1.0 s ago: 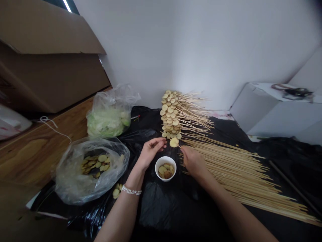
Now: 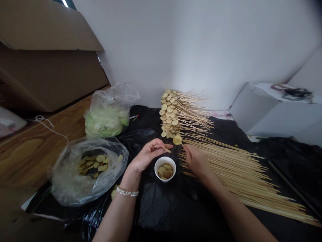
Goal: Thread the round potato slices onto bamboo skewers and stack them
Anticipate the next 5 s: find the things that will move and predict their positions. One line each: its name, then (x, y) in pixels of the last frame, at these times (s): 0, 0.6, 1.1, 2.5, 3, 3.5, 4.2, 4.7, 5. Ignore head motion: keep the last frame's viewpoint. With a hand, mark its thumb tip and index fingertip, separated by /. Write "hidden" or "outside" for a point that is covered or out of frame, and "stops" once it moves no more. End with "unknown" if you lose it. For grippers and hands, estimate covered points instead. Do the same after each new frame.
bamboo skewer: (182, 145) (177, 149) (177, 151) (176, 152) (176, 153) (176, 153) (176, 153) (179, 149) (177, 151)
large yellow potato slice: (178, 140) (172, 146) (171, 148) (171, 149) (171, 150) (171, 150) (171, 149) (174, 145) (171, 148)
small pale potato slice: (167, 149) (154, 138) (152, 138) (153, 139) (154, 140) (158, 141) (158, 141) (154, 139) (154, 139)
left hand: (165, 151)/(165, 149) (154, 138)/(153, 135) (152, 137)/(150, 135) (153, 137)/(152, 137) (154, 138)/(154, 137) (157, 139)/(157, 138) (162, 142)/(161, 139) (155, 139)/(154, 137) (155, 138)/(155, 137)
right hand: (186, 148)/(183, 147) (182, 153)/(178, 152) (182, 154)/(178, 154) (180, 156)/(177, 156) (181, 156)/(178, 159) (180, 156)/(178, 160) (180, 156)/(177, 158) (183, 153)/(180, 154) (181, 155)/(179, 157)

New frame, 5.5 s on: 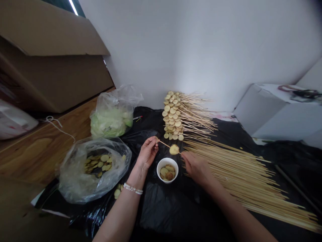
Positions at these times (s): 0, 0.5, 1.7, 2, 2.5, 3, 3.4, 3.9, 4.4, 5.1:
small pale potato slice: (156, 140) (155, 139) (157, 141) (157, 141) (158, 142) (160, 143) (161, 143) (162, 144) (163, 145) (164, 143)
left hand: (157, 139)/(156, 138) (156, 139)/(155, 136) (161, 141)/(159, 137) (158, 139)/(158, 138) (159, 141)/(159, 140) (161, 142)/(162, 141) (163, 143)/(163, 142) (164, 144)/(164, 144) (165, 145)/(166, 146) (164, 142)/(162, 139)

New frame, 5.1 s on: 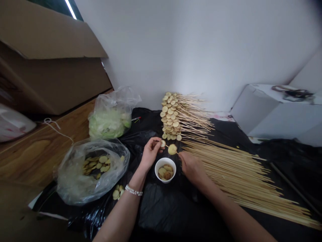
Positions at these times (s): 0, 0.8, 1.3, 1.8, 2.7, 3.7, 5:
bamboo skewer: (177, 153) (176, 153) (181, 148) (181, 148) (180, 149) (179, 150) (178, 153)
large yellow potato slice: (172, 149) (171, 149) (176, 143) (175, 144) (175, 145) (173, 147) (173, 149)
small pale potato slice: (163, 143) (164, 145) (169, 139) (169, 140) (168, 141) (166, 145) (166, 147)
round potato slice: hidden hidden hidden (167, 168) (159, 140) (154, 138) (155, 140)
left hand: (162, 142)/(161, 140) (163, 143)/(163, 138) (169, 163)/(170, 162) (169, 166)/(171, 168) (159, 141)/(158, 137) (155, 138)/(154, 137) (156, 139)/(156, 139)
right hand: (181, 156)/(179, 159) (181, 156)/(179, 159) (186, 152)/(182, 152) (185, 152)/(183, 154) (185, 153)/(182, 154) (184, 155)/(180, 155) (184, 157)/(180, 156)

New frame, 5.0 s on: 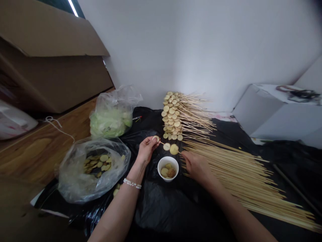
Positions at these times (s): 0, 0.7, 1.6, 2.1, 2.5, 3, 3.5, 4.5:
left hand: (157, 139)/(157, 138) (157, 138)/(157, 139) (159, 139)/(159, 139) (160, 139)/(160, 140) (160, 140)/(161, 141) (161, 140)/(162, 141) (162, 141)/(163, 142) (163, 142)/(164, 143)

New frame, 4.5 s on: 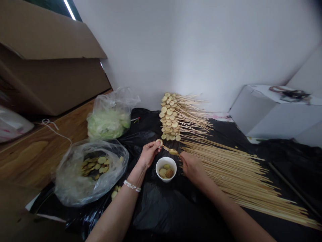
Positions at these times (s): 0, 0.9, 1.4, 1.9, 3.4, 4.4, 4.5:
bamboo skewer: (178, 155) (178, 156) (178, 156) (177, 152) (182, 97) hidden hidden
large yellow potato slice: (173, 152) (173, 152) (173, 153) (171, 148) (176, 94) hidden hidden
small pale potato slice: (167, 149) (166, 148) (166, 149) (164, 145) (171, 92) hidden hidden
round potato slice: (159, 143) (160, 144) (160, 144) (158, 140) (167, 92) hidden hidden
right hand: (182, 158)/(180, 162) (181, 157)/(180, 164) (180, 158)/(180, 164) (181, 156)/(177, 155) (183, 98)/(181, 98) (196, 143)/(194, 145) (198, 145)/(195, 148)

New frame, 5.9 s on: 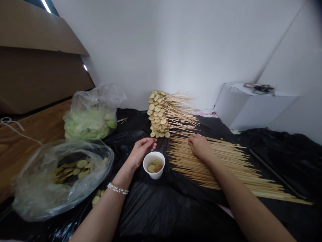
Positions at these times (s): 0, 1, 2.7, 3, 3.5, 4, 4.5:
bamboo skewer: (194, 139) (177, 143) (178, 143) (177, 142) (173, 145) stops
round potato slice: hidden hidden (159, 162) (156, 140) (158, 143) (152, 139) (156, 138)
left hand: (155, 139)/(156, 141) (157, 149)/(161, 150) (164, 162)/(166, 164) (156, 143)/(159, 139) (158, 143)/(159, 140) (152, 140)/(148, 138) (156, 142)/(156, 134)
right hand: (190, 141)/(189, 144) (179, 145)/(176, 144) (178, 145)/(174, 141) (178, 144)/(175, 141) (174, 149)/(169, 145) stops

